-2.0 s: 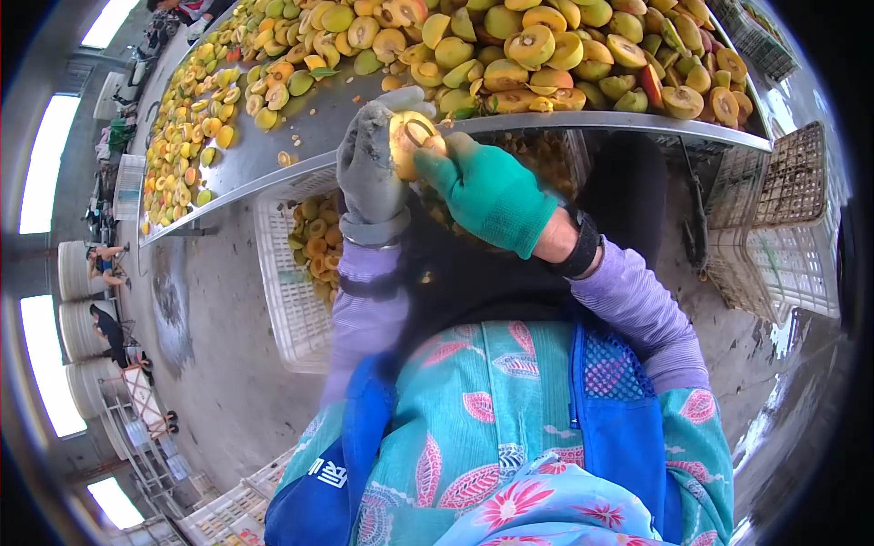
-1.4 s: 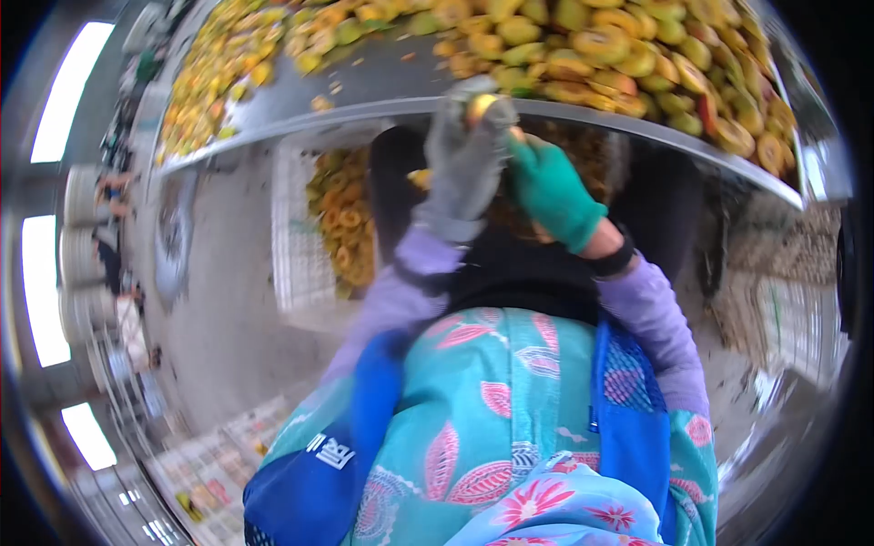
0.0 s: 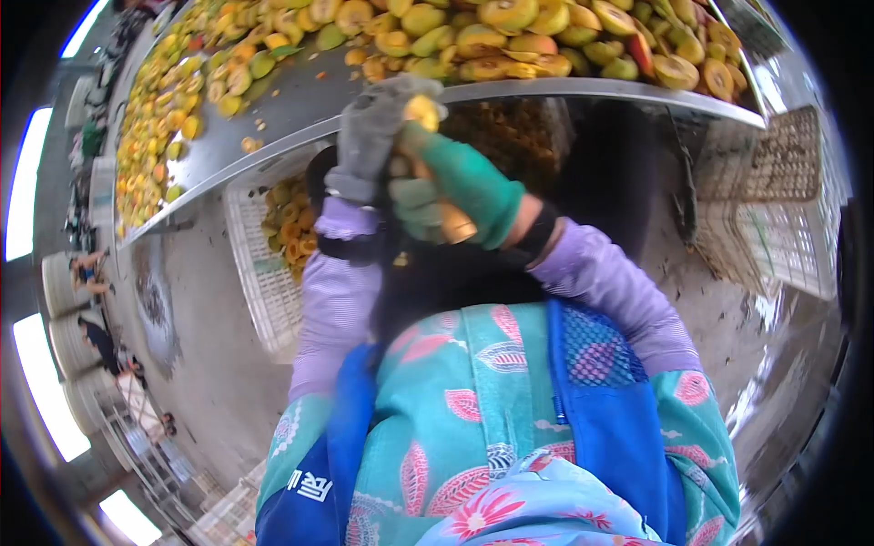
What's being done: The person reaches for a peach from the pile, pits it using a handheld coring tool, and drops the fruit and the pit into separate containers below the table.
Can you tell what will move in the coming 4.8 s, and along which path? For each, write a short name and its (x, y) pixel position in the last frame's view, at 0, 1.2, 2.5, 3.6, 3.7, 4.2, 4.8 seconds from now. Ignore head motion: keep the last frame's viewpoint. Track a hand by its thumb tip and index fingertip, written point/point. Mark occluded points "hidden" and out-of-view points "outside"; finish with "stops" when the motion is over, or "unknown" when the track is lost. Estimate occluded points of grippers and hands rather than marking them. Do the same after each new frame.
wooden-handled coring tool: (440, 198) (480, 138) (445, 187) (462, 145) (459, 147) (438, 158) (473, 130)
yellow peach half: hidden hidden (416, 78) (421, 85) (426, 79) (376, 108) hidden
left hand: (405, 86)/(428, 89) (399, 39)/(382, 21) (399, 47)/(419, 56) (428, 42)/(448, 70) (420, 37)/(445, 63) (370, 66)/(399, 79) (361, 9)/outside
right hand: (406, 130)/(403, 169) (462, 78)/(451, 107) (408, 91)/(399, 127) (428, 83)/(426, 133) (435, 80)/(428, 124) (401, 109)/(398, 156) (454, 80)/(448, 107)

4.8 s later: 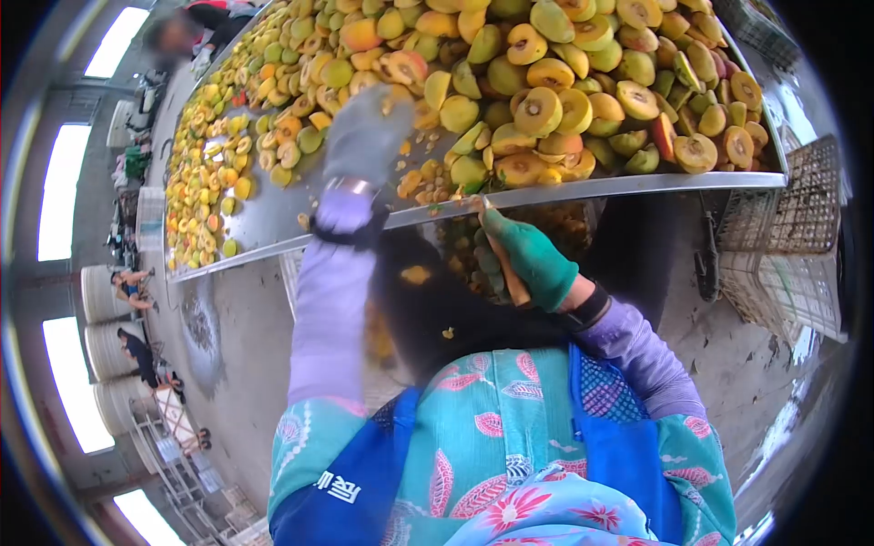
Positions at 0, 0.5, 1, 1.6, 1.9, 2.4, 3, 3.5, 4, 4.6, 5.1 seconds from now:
wooden-handled coring tool: (503, 257) (451, 174) (454, 202) (491, 303) (488, 298) (490, 277) (444, 191) (450, 209) (472, 296) (482, 300) (480, 293)
yellow peach half: (437, 90) (420, 150) (431, 190) (464, 191) (472, 197) hidden hidden hidden hidden hidden hidden
blushed orange peach half: hidden (395, 134) (395, 134) (395, 134) (395, 134) (395, 134) (421, 178) (438, 191) (453, 191) stops
left hand: (400, 118)/(381, 99) (387, 153)/(409, 125) (428, 178)/(422, 159) (445, 161)/(463, 154) (451, 159)/(477, 161) (333, 242)/(330, 228) (411, 177)/(422, 140) (405, 166)/(420, 158) (439, 162)/(447, 159) (449, 170)/(458, 167) (455, 173)/(464, 165)
right hand: (486, 209)/(482, 234) (450, 188)/(468, 192) (444, 216)/(467, 221) (453, 216)/(447, 244) (459, 218)/(451, 252) (464, 235)/(456, 272) (436, 206)/(457, 208) (436, 221)/(457, 224) (441, 223)/(441, 236) (446, 223)/(441, 255) (440, 216)/(436, 255)

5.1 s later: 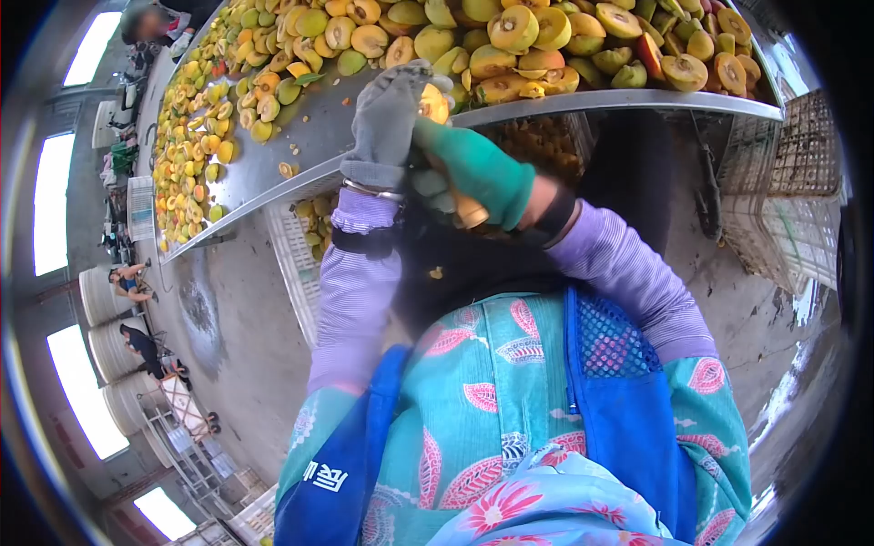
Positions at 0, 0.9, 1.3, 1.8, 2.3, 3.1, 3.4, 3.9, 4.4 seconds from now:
wooden-handled coring tool: (462, 201) (459, 171) (457, 204) (435, 195) (448, 183) (506, 160) (475, 201) (515, 146) (488, 119)
blushed orange peach half: (433, 105) (420, 105) (433, 106) (410, 123) (425, 116) (381, 144) (316, 228) hidden hidden
left hand: (427, 81)/(437, 75) (371, 82)/(419, 73) (393, 76)/(430, 81) (372, 92)/(411, 98) (391, 79)/(434, 98) (323, 124)/(383, 110) (280, 204)/(292, 194) (422, 54)/(429, 24) (435, 60)/(414, 47)
right hand: (412, 119)/(411, 162) (441, 112)/(429, 157) (425, 126)/(421, 168) (402, 142)/(399, 185) (422, 127)/(416, 170) (493, 93)/(479, 147) (457, 150)/(453, 187) (505, 100)/(496, 127) (477, 67)/(470, 95)

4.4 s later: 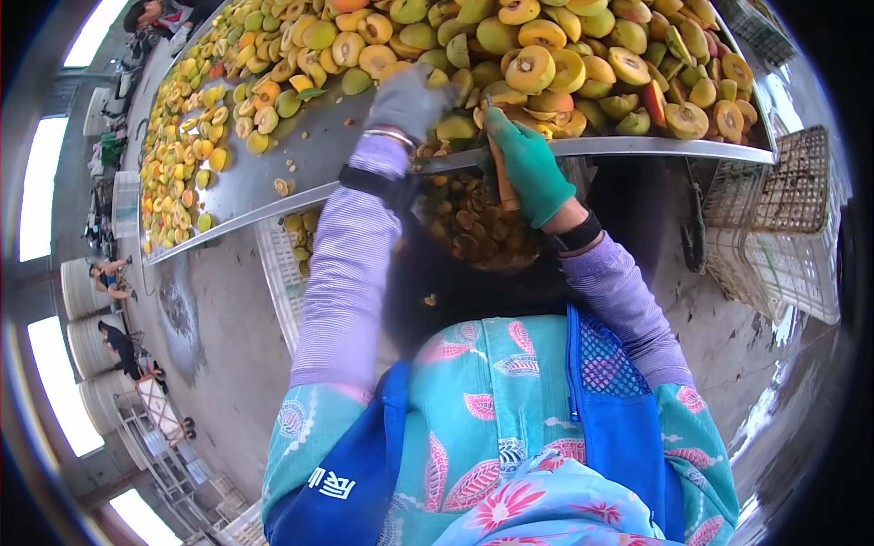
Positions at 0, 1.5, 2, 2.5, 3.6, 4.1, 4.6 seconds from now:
wooden-handled coring tool: (498, 161) (454, 182) (478, 266) (478, 239) (497, 197) (446, 133) (442, 160)
yellow peach half: (438, 79) (449, 161) (463, 148) (448, 166) hidden hidden hidden
orange-yellow peach half: (405, 82) (405, 82) (405, 82) (405, 82) (405, 82) (417, 119) (429, 143)
left hand: (447, 91)/(425, 75) (421, 124)/(443, 128) (464, 106)/(469, 105) (431, 129)/(452, 139) (311, 158)/(305, 153) (429, 118)/(425, 87) (401, 121)/(419, 118)
right hand: (493, 108)/(483, 135) (443, 194)/(463, 198) (444, 181)/(435, 203) (453, 187)/(443, 230) (485, 150)/(477, 176) (443, 146)/(464, 154) (435, 177)/(461, 176)

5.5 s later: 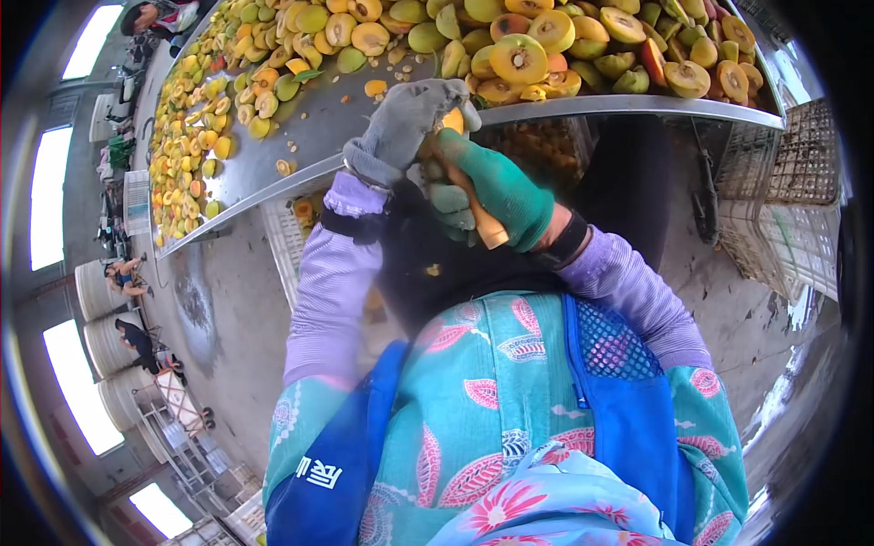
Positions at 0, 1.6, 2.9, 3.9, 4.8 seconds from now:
wooden-handled coring tool: (467, 195) (481, 209) (430, 129) (434, 127) (453, 161)
yellow-green peach half: hidden hidden (404, 127) (400, 132) (427, 134)
left hand: (449, 85)/(470, 111) (400, 98)/(387, 61) (361, 104)/(410, 92) (358, 118)/(402, 96) (403, 112)/(423, 106)
right hand: (442, 136)/(429, 174) (468, 160)/(462, 197) (428, 145)/(451, 142) (425, 141)/(449, 143) (422, 155)/(428, 174)

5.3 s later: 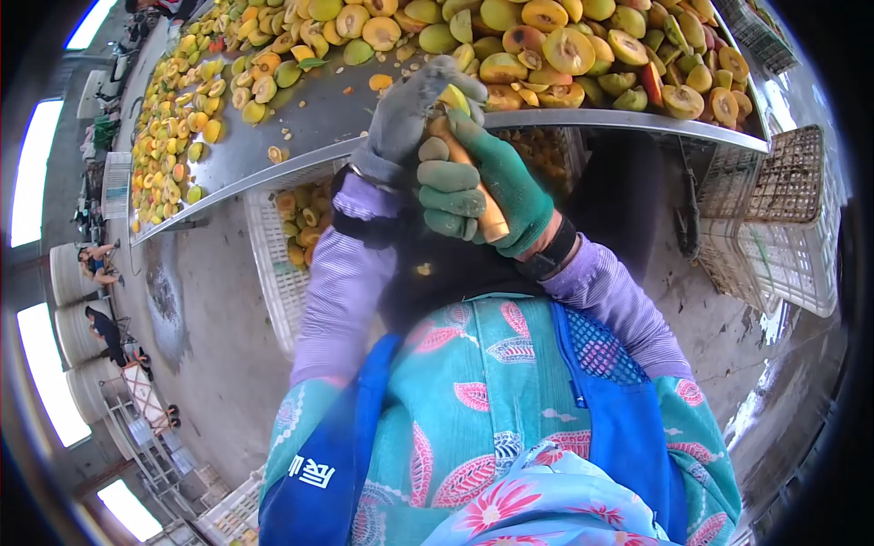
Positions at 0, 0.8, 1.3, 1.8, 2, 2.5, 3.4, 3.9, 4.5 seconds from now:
wooden-handled coring tool: (466, 173) (522, 160) (430, 103) (431, 114) (441, 119) (455, 111) (470, 183) (442, 177) (533, 135)
green-skinned peach half: hidden hidden (401, 97) (415, 108) (430, 108) (442, 104) (456, 100) (382, 128) hidden
left hand: (437, 64)/(469, 87) (455, 96)/(434, 84) (408, 95)/(402, 67) (426, 99)/(427, 76) (418, 80)/(439, 78) (438, 88)/(439, 78) (442, 63)/(458, 77) (351, 108)/(385, 104) (459, 64)/(440, 47)
right hand: (453, 115)/(438, 154) (519, 114)/(496, 136) (428, 111)/(449, 124) (425, 130)/(453, 134) (429, 135)/(450, 138) (450, 113)/(456, 139) (449, 109)/(435, 154) (427, 119)/(421, 165) (525, 88)/(512, 112)

